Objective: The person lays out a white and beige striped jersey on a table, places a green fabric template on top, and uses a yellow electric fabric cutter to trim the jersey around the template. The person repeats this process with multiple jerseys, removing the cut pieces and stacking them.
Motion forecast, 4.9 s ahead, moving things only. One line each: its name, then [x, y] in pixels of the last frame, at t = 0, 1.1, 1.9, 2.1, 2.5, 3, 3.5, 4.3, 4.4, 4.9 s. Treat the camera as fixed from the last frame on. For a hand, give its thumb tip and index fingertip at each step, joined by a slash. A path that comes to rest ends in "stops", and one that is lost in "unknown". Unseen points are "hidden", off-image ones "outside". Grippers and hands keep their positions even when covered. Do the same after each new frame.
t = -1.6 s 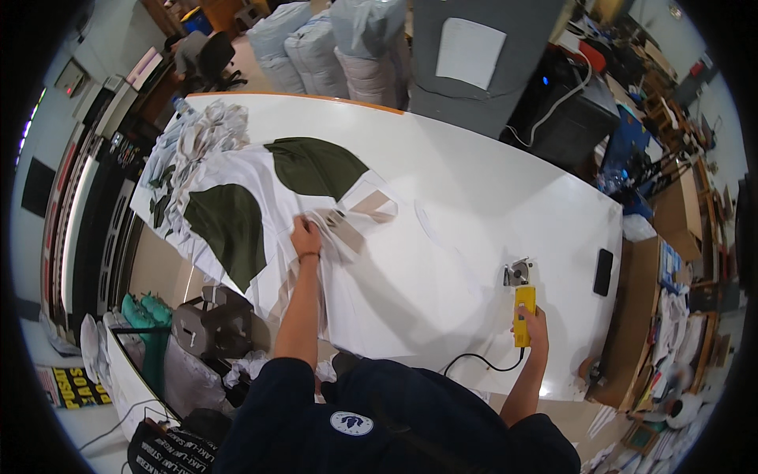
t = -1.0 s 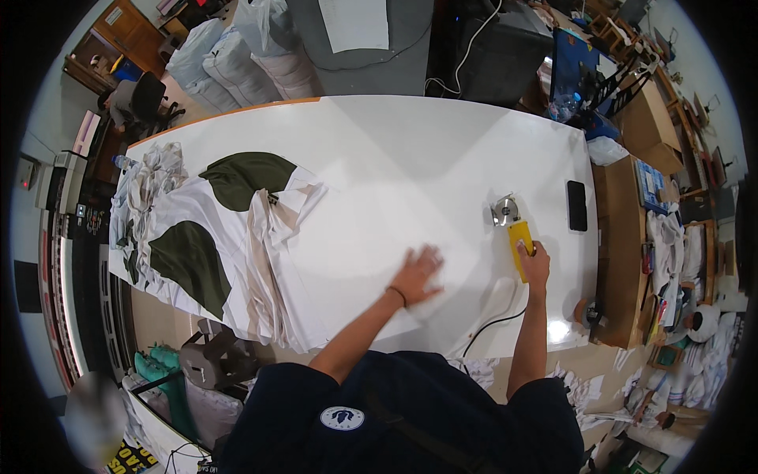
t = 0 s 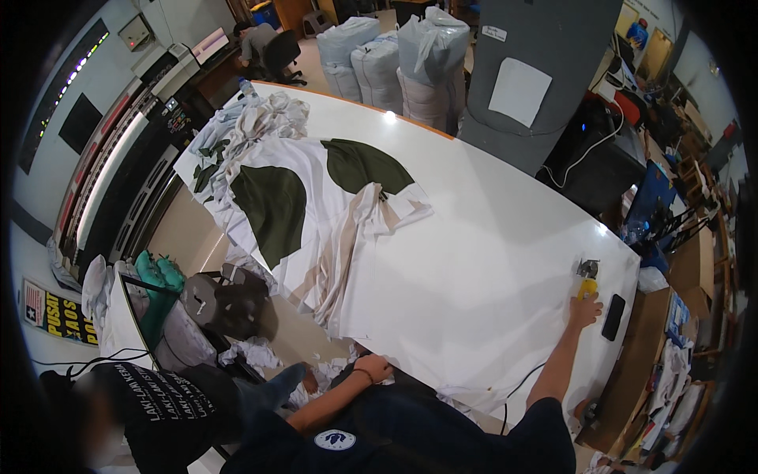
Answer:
white jersey fabric with green panels and beige stripes: [322, 213] [333, 203] [327, 228] [375, 192] [393, 99] [385, 201] [391, 208] [385, 224] [382, 226] [373, 226]
beige striped jersey panel printed VALEN: hidden hidden hidden hidden hidden [474, 244] [493, 243] [489, 250] [489, 249] [489, 257]
left hand: [395, 376]/[385, 369] [384, 306]/[392, 313] [189, 161]/[196, 146] [218, 111]/[228, 102] [184, 51]/[192, 40] [202, 201]/[215, 192] [255, 248]/[252, 251] [304, 291]/[291, 248] [299, 292]/[286, 249] [329, 279]/[314, 239]
right hand: [579, 292]/[592, 294] [412, 278]/[414, 282] [570, 384]/[608, 363] [615, 287]/[617, 259] [682, 204]/[681, 190] [551, 357]/[563, 359] [513, 341]/[523, 339] [458, 343]/[492, 328] [455, 346]/[488, 331] [573, 316]/[585, 321]

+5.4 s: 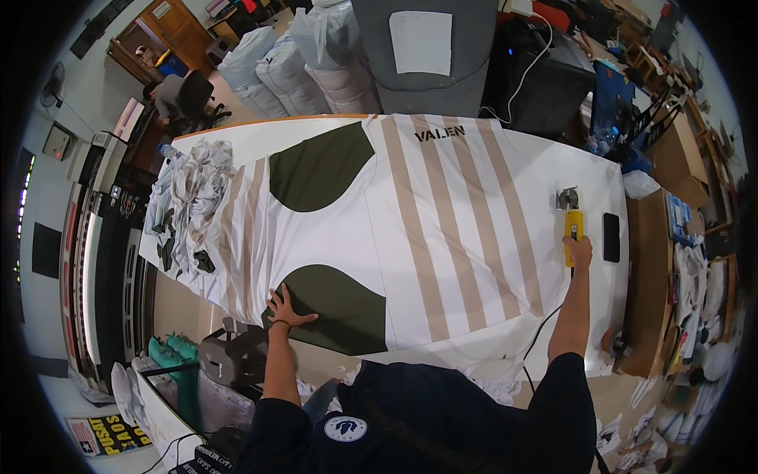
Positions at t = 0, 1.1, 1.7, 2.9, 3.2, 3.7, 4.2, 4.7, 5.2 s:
yellow electric fabric cutter: [573, 225] [448, 352] [411, 386] [395, 379] [394, 372] [388, 343] [385, 315] [378, 284] [373, 249]
left hand: [318, 319]/[282, 283] [320, 317]/[299, 282] [315, 322]/[289, 288] [307, 315]/[290, 288] [307, 315]/[290, 288] [307, 316]/[290, 289] stops
right hand: [566, 239]/[578, 241] [451, 364]/[477, 352] [420, 397]/[442, 395] [412, 389]/[433, 381] [412, 383]/[433, 373] [410, 356]/[430, 346] [409, 331]/[431, 320] [403, 303]/[426, 291] [397, 268]/[420, 252]

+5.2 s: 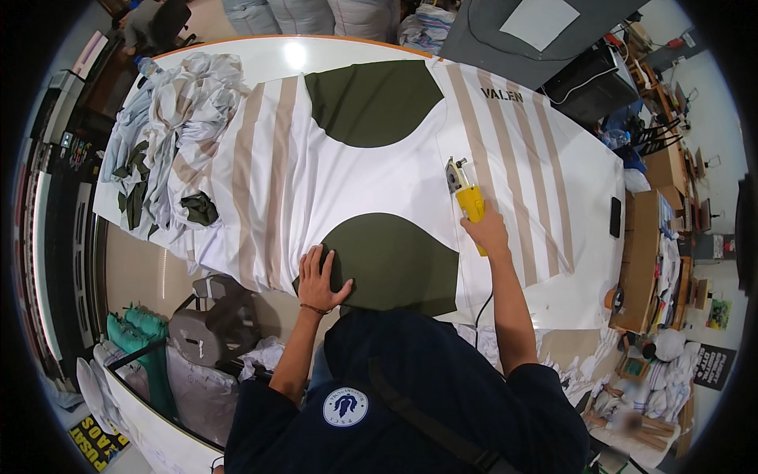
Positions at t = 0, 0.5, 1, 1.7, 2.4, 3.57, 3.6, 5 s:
yellow electric fabric cutter: [469, 200] [463, 165] [457, 149] [498, 234] [552, 284] [465, 288] [465, 288] [467, 233]
white jersey fabric with green panels and beige stripes: [361, 181] [361, 181] [353, 186] [338, 136] [363, 190] [341, 203] [340, 205] [346, 197]
beige striped jersey panel printed VALEN: [512, 175] [512, 175] [512, 175] [508, 172] [514, 201] stops
left hand: [349, 281]/[332, 252] [350, 281]/[332, 251] [344, 272]/[338, 260] [338, 181]/[324, 157] [393, 245]/[392, 226] [423, 269]/[420, 256] [421, 266]/[416, 257] [400, 242]/[396, 235]
right hand: [464, 221]/[483, 207] [460, 187]/[477, 174] [454, 169]/[471, 158] [487, 246]/[494, 240] [544, 295]/[548, 284] [453, 304]/[474, 300] [452, 303]/[474, 299] [457, 252]/[478, 248]

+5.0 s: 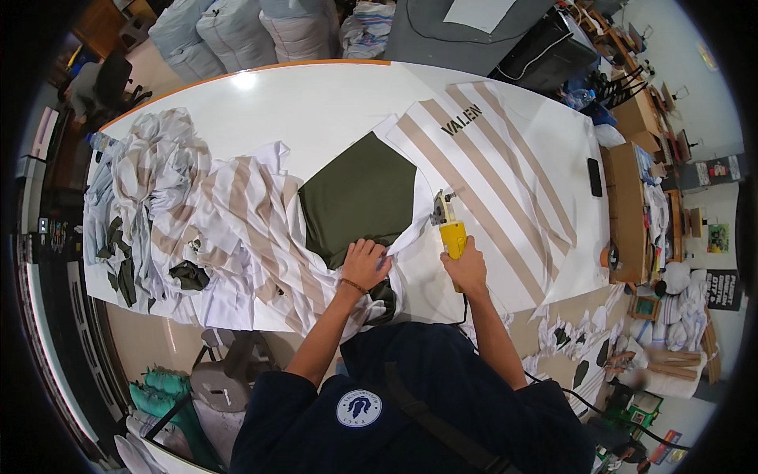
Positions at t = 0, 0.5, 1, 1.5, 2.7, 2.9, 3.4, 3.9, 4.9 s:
yellow electric fabric cutter: [451, 235] [455, 212] [451, 185] [432, 157] [537, 260] [557, 289] [556, 293] [526, 254] [557, 206]
beige striped jersey panel printed VALEN: [491, 190] [491, 190] [491, 190] [491, 190] [491, 190] [485, 199] [488, 226] [144, 167] hidden
left hand: [388, 260]/[383, 254] [386, 259]/[381, 254] [385, 261]/[379, 258] [386, 264]/[380, 258] [456, 238]/[449, 210] [479, 241]/[471, 211] [450, 201]/[455, 193] [52, 150]/[63, 145] [405, 278]/[397, 268]
right hand: [445, 256]/[465, 246] [454, 234]/[469, 217] [454, 211]/[465, 186] [441, 183]/[447, 156] [521, 273]/[523, 266] [539, 296]/[541, 291] [547, 291]/[546, 291] [525, 246]/[519, 249] [551, 205]/[561, 206]

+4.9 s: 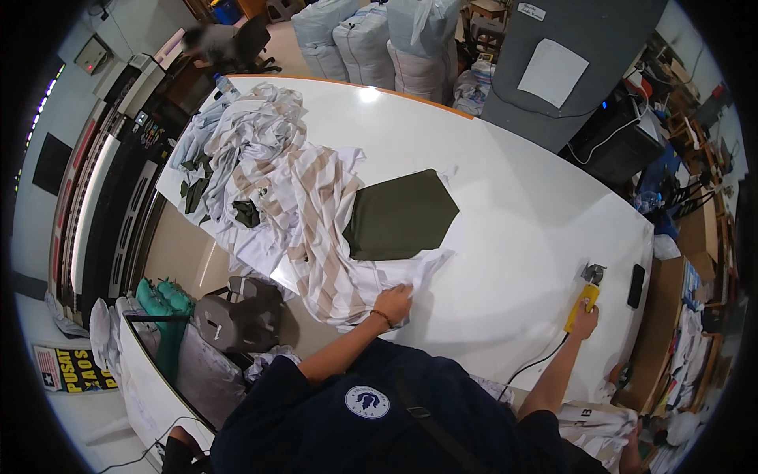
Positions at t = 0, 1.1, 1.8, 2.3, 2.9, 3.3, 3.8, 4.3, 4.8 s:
yellow electric fabric cutter: [585, 299] [585, 303] [585, 303] [585, 303] [585, 303] [585, 303] [585, 303] [582, 302] [546, 345]
white jersey fabric with green panels and beige stripes: [361, 237] [380, 256] [420, 182] [450, 82] [427, 210] [422, 215] stops
left hand: [414, 303]/[412, 292] [431, 351]/[456, 346] [249, 98]/[244, 81] [134, 88]/[123, 76] [244, 228]/[238, 215] [364, 254]/[363, 229] [390, 301]/[376, 253] [385, 300]/[366, 252] [385, 304]/[357, 259]
right hand: [582, 299]/[593, 305] [453, 302]/[453, 290] [605, 207]/[617, 195] [686, 203]/[704, 196] [524, 332]/[532, 311] [511, 325]/[529, 312] [532, 329]/[549, 326] [572, 305]/[577, 308] [528, 355]/[540, 348]

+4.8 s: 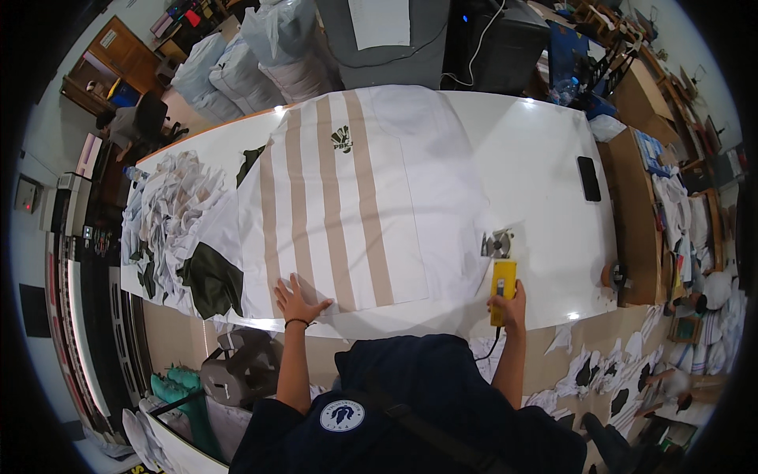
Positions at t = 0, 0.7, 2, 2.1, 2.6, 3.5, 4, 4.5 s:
yellow electric fabric cutter: [502, 281] [500, 324] [454, 361] [454, 361] [452, 346] [445, 277] [439, 231] [435, 199]
white jersey fabric with green panels and beige stripes: [338, 207] [347, 220] [341, 235] [341, 235] [341, 235] [341, 235] [329, 234] [330, 232]
left hand: [331, 304]/[289, 275] [332, 332]/[290, 297] [337, 312]/[323, 291] stops
right hand: [493, 297]/[504, 284] [490, 338]/[505, 327] [452, 374]/[472, 361] [452, 370]/[471, 361] [451, 359]/[471, 348] [446, 293]/[465, 282] [439, 249]/[458, 236] [434, 217]/[453, 205]

